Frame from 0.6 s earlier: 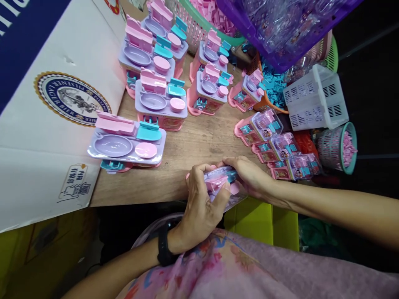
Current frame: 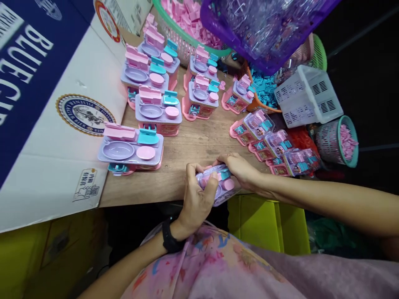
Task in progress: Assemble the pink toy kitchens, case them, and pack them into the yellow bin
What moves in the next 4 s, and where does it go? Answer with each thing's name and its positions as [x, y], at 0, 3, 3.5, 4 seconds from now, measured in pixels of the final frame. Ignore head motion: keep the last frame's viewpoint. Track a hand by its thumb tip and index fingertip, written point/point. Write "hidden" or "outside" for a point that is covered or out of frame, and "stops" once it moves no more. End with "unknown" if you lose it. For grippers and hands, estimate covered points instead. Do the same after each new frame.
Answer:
pink toy kitchen in clear case: [218, 183] [265, 158] stops
pink toy kitchen: [240, 93] hidden hidden [221, 149]
right hand: [218, 161]/[214, 166] [238, 35]/[252, 39] [250, 51]/[258, 44] [250, 62]/[256, 52]

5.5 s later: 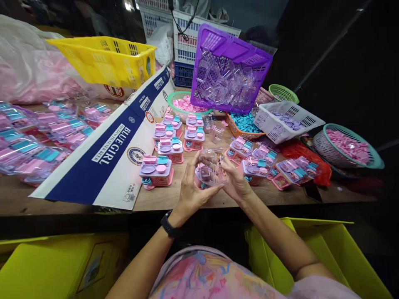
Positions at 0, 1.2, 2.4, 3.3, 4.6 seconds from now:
pink toy kitchen: [207, 175] [217, 193] [221, 196] [220, 195] [224, 199]
clear plastic cover: [211, 166] [220, 191] [223, 193] [222, 194] [224, 200]
left hand: [222, 184]/[199, 152] [211, 204]/[193, 173] [205, 180]/[200, 173] [204, 179]/[198, 177] [205, 181]/[199, 180]
right hand: [220, 164]/[213, 149] [216, 196]/[210, 174] [216, 191]/[207, 174] [208, 171]/[206, 170] [210, 172]/[210, 175]

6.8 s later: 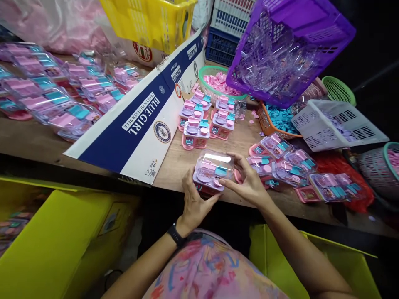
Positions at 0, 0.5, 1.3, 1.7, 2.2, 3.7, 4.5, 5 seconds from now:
pink toy kitchen: [262, 169] [262, 169] [262, 169] [262, 169] [262, 169] [262, 169] [252, 150] [258, 136]
pink toy kitchen: [210, 174] [216, 181] [216, 180] [217, 180] [218, 179] [217, 183] [244, 168] [259, 160]
clear plastic cover: [264, 166] [264, 166] [264, 166] [264, 166] [264, 166] [264, 166] [255, 146] [261, 134]
clear plastic cover: [216, 167] [217, 176] [214, 169] [216, 169] [217, 169] [218, 179] [247, 164] [262, 157]
left hand: [221, 190]/[192, 168] [205, 192]/[197, 170] [211, 177]/[205, 160] [214, 180]/[205, 159] [215, 173]/[210, 160] [213, 165]/[208, 165] unknown
right hand: [217, 180]/[223, 155] [227, 191]/[225, 164] [232, 187]/[223, 160] [233, 187]/[223, 159] [233, 189]/[223, 160] [223, 162]/[218, 167] [258, 155]/[256, 139] [257, 117]/[254, 113]

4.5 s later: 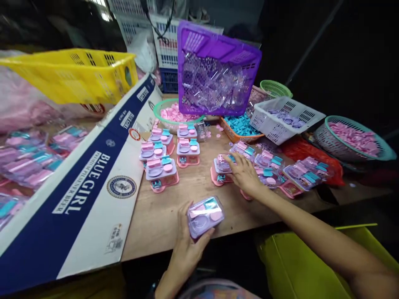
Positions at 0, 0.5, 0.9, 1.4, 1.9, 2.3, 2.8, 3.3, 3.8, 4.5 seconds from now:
pink toy kitchen: [224, 167] [224, 152] stops
pink toy kitchen: [220, 192] [232, 177] stops
pink toy kitchen: [161, 172] [161, 172] [164, 170] [173, 190] [188, 221] [189, 222] [196, 221] [194, 224] [194, 224] [189, 220]
clear plastic cover: [225, 163] [227, 148] hidden hidden hidden hidden hidden hidden hidden hidden
clear plastic cover: [221, 189] [232, 173] stops
clear plastic cover: [203, 131] [203, 131] [201, 139] [199, 155] [185, 201] [192, 201] [196, 220] [195, 221] [195, 221] [188, 219]
right hand: [230, 171]/[222, 157] [217, 135]/[214, 131] unknown

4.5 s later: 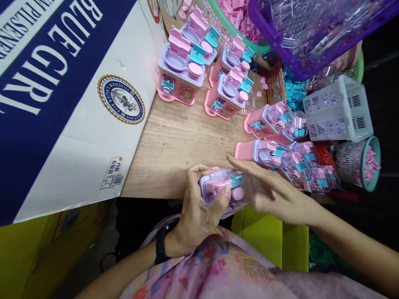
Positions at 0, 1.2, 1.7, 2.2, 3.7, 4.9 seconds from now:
pink toy kitchen: [223, 189] [222, 189] [264, 163] [260, 157] stops
pink toy kitchen: [229, 93] [229, 93] [229, 93] [235, 92] [191, 205] [195, 205]
clear plastic cover: [229, 191] [225, 192] [270, 160] [265, 156] stops
clear plastic cover: hidden hidden [253, 98] [281, 84] [167, 189] [205, 200]
left hand: [228, 187]/[211, 172] [224, 181]/[207, 170] [256, 141]/[245, 136] [237, 108]/[243, 69] [176, 204]/[113, 180] [209, 232]/[168, 182]
right hand: [241, 193]/[226, 162] [222, 152]/[214, 165] [257, 105]/[251, 103] [274, 92]/[277, 95] [224, 165]/[217, 161] [214, 217]/[209, 181]

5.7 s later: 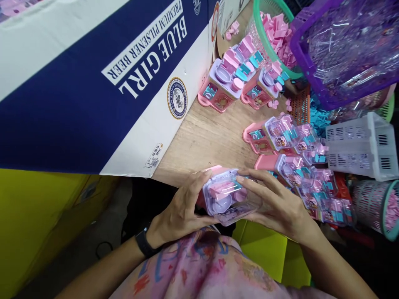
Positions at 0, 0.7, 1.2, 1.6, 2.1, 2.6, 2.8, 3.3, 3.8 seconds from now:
pink toy kitchen: [223, 193] [223, 193] [223, 193] [224, 196] [223, 193] [228, 193] [227, 194] [228, 196] [237, 200]
left hand: [223, 219]/[213, 172] [223, 216]/[214, 172] [223, 219]/[213, 174] [223, 220]/[213, 174] [235, 203]/[216, 173] [232, 195]/[219, 175] [230, 187]/[218, 177] [234, 189]/[217, 177] [236, 183]/[221, 169]
right hand: [244, 213]/[239, 178] [247, 213]/[237, 177] [244, 218]/[237, 178] [239, 217]/[235, 181] [244, 215]/[233, 171] [229, 162]/[221, 175] [230, 167]/[224, 176] [233, 168]/[223, 175] [249, 169]/[238, 167]

